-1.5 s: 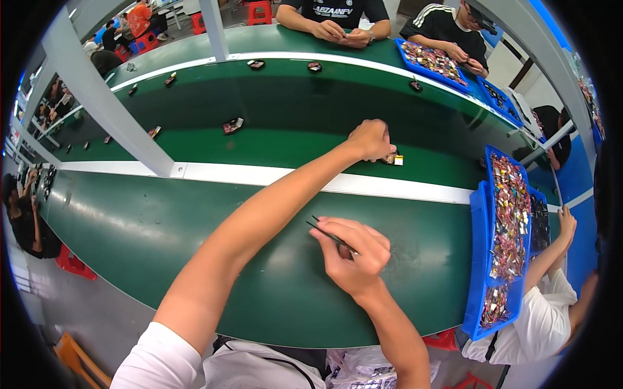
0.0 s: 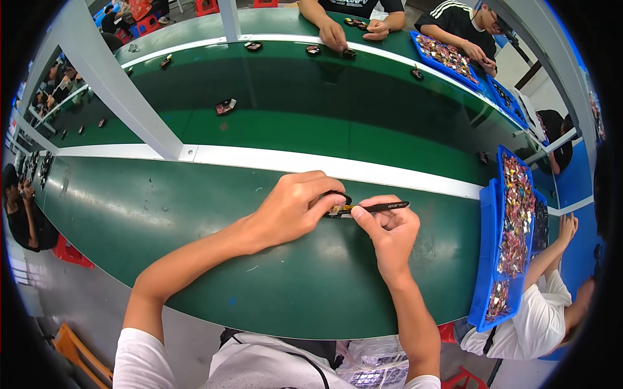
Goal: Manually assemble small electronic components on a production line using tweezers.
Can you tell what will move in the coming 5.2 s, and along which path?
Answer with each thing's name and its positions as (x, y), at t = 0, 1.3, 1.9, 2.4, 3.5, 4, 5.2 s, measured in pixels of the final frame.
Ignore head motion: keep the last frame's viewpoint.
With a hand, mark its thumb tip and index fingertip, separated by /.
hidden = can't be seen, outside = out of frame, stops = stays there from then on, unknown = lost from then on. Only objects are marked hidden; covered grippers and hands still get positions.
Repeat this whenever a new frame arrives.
black tweezers: (378, 207) (395, 213) (396, 210) (396, 210) (392, 213) (389, 216) (352, 216)
small black electronic module with battery: (337, 205) (358, 197) (360, 194) (360, 191) (361, 190) (361, 190) hidden
left hand: (338, 197)/(340, 192) (351, 188)/(353, 188) (351, 188)/(356, 183) (350, 184)/(354, 180) (350, 184)/(356, 179) (352, 189)/(357, 181) (271, 92)/(270, 82)
right hand: (356, 209)/(363, 205) (369, 208)/(376, 206) (370, 206)/(377, 204) (371, 205)/(379, 200) (366, 207)/(374, 202) (366, 207)/(373, 206) (341, 208)/(348, 206)

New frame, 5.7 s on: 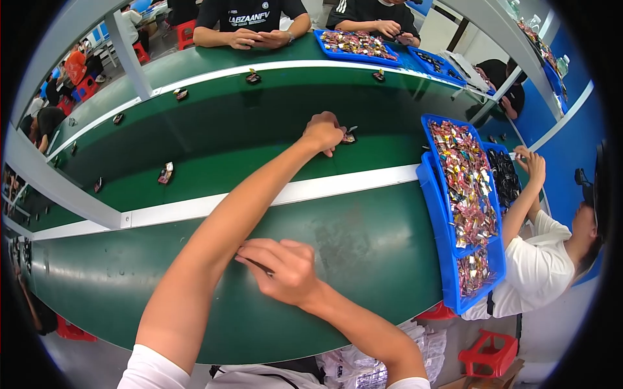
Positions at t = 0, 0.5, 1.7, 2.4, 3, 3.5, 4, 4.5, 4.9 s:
black tweezers: (255, 263) (254, 259) (283, 228) (282, 227) (285, 229) (284, 238) (283, 238) (279, 239) (280, 242)
small black electronic module with battery: (348, 137) (293, 159) (198, 236) (208, 239) (211, 242) (210, 241) (209, 239) (213, 239) (217, 240)
left hand: (344, 131)/(337, 134) (303, 149)/(296, 152) (231, 219)/(234, 216) (238, 225)/(242, 218) (241, 226)/(249, 219) stops
right hand: (246, 257)/(247, 252) (243, 255)/(243, 253) (265, 232)/(271, 227) (264, 233)/(269, 227) (266, 235)/(270, 229) (262, 238)/(266, 235) (263, 237)/(267, 236) (260, 241)/(262, 235) (260, 242)/(261, 239)

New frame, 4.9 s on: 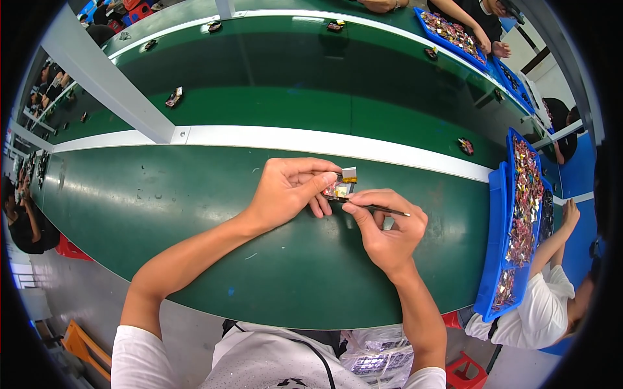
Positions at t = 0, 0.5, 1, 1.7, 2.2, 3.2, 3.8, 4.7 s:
black tweezers: (375, 207) (359, 221) (353, 216) (368, 198) (365, 200) (340, 156) (341, 153) (346, 154)
small black electronic module with battery: (339, 187) (345, 187) (357, 188) (271, 81) stops
left hand: (331, 175)/(339, 170) (337, 186)/(339, 175) (327, 175)/(330, 169) (317, 175)/(332, 161) (325, 198)/(329, 193) (320, 172)/(323, 163) stops
right hand: (349, 202)/(355, 198) (344, 207)/(345, 208) (342, 204)/(344, 206) (350, 196)/(357, 190) (342, 200)/(345, 193) (352, 206)/(357, 189) (371, 196)/(376, 177) (368, 202)/(375, 178)

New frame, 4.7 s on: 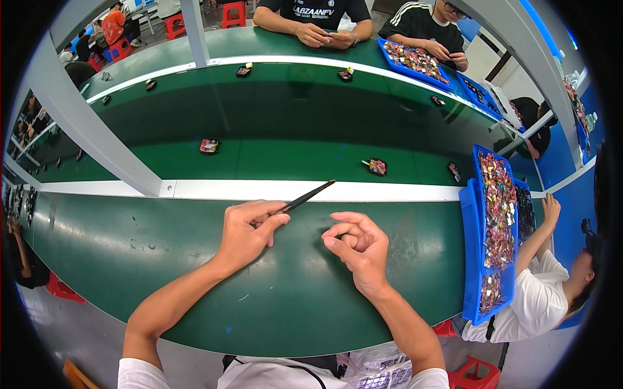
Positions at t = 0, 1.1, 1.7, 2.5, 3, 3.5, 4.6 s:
black tweezers: (305, 197) (328, 244) (364, 217) (376, 207) (366, 211) (356, 215) (345, 231)
small black electronic module with battery: (377, 166) (377, 166) (377, 166) (354, 170) (336, 173) (321, 238) (300, 238)
left hand: (285, 216)/(287, 208) (303, 243)/(310, 235) (282, 195)/(285, 189) (322, 148)/(313, 144) (319, 157)/(307, 160) (298, 210)/(291, 211) (304, 228)/(301, 223)
right hand: (329, 240)/(333, 217) (319, 246)/(320, 235) (349, 217)/(350, 210) (364, 206)/(367, 198) (355, 210)/(357, 202) (347, 216)/(351, 209) (328, 234)/(335, 228)

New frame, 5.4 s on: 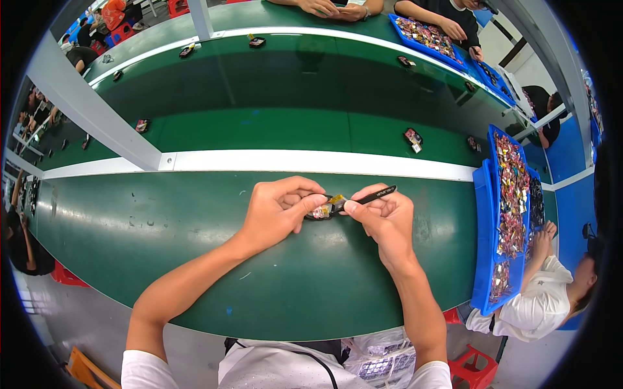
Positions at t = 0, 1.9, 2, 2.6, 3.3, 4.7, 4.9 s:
black tweezers: (368, 198) (377, 211) (377, 211) (378, 217) (377, 222) (380, 223) (382, 230)
small black electronic module with battery: (322, 208) (339, 204) (339, 204) (341, 204) (344, 203) (369, 208) (378, 209)
left hand: (317, 200)/(320, 194) (325, 199)/(331, 186) (325, 199)/(331, 186) (325, 198)/(335, 188) (327, 194)/(335, 185) (338, 195)/(346, 188) (346, 203)/(350, 191)
right hand: (348, 205)/(354, 197) (352, 209)/(361, 206) (352, 210)/(361, 206) (354, 214)/(361, 212) (353, 215)/(362, 215) (359, 220)/(366, 218) (362, 222)/(366, 225)

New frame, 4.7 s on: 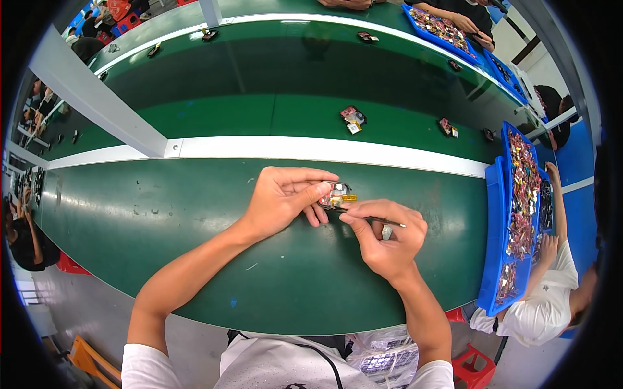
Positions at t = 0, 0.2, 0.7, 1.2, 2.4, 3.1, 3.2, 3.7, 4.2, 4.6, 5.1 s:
black tweezers: (370, 218) (372, 226) (365, 232) (394, 205) (405, 194) (407, 198) (407, 198) (407, 194) (416, 200) (412, 209) (413, 209)
small black electronic module with battery: (335, 195) (349, 198) (373, 210) (333, 125) (277, 112) stops
small black electronic module with battery: (352, 119) (352, 119) (352, 119) (352, 119) (363, 182) (376, 194) (377, 194) (383, 196) (385, 198) (391, 200) (393, 200)
left hand: (326, 186)/(337, 179) (335, 195)/(342, 182) (340, 191)/(342, 182) (306, 110)/(305, 102) (346, 166)/(346, 162) (362, 180)/(356, 179) (362, 179)/(357, 178) (367, 183)/(364, 178) (368, 180)/(375, 177) (371, 181)/(380, 177) (372, 183)/(380, 178)
right hand: (348, 213)/(354, 212) (350, 217)/(353, 219) (355, 219)/(355, 221) (378, 201)/(388, 200) (388, 196)/(395, 189) (389, 196)/(396, 193) (389, 197)/(395, 193) (392, 197)/(395, 191) (394, 198)/(399, 196) (392, 204)/(398, 203) (390, 205)/(396, 204)

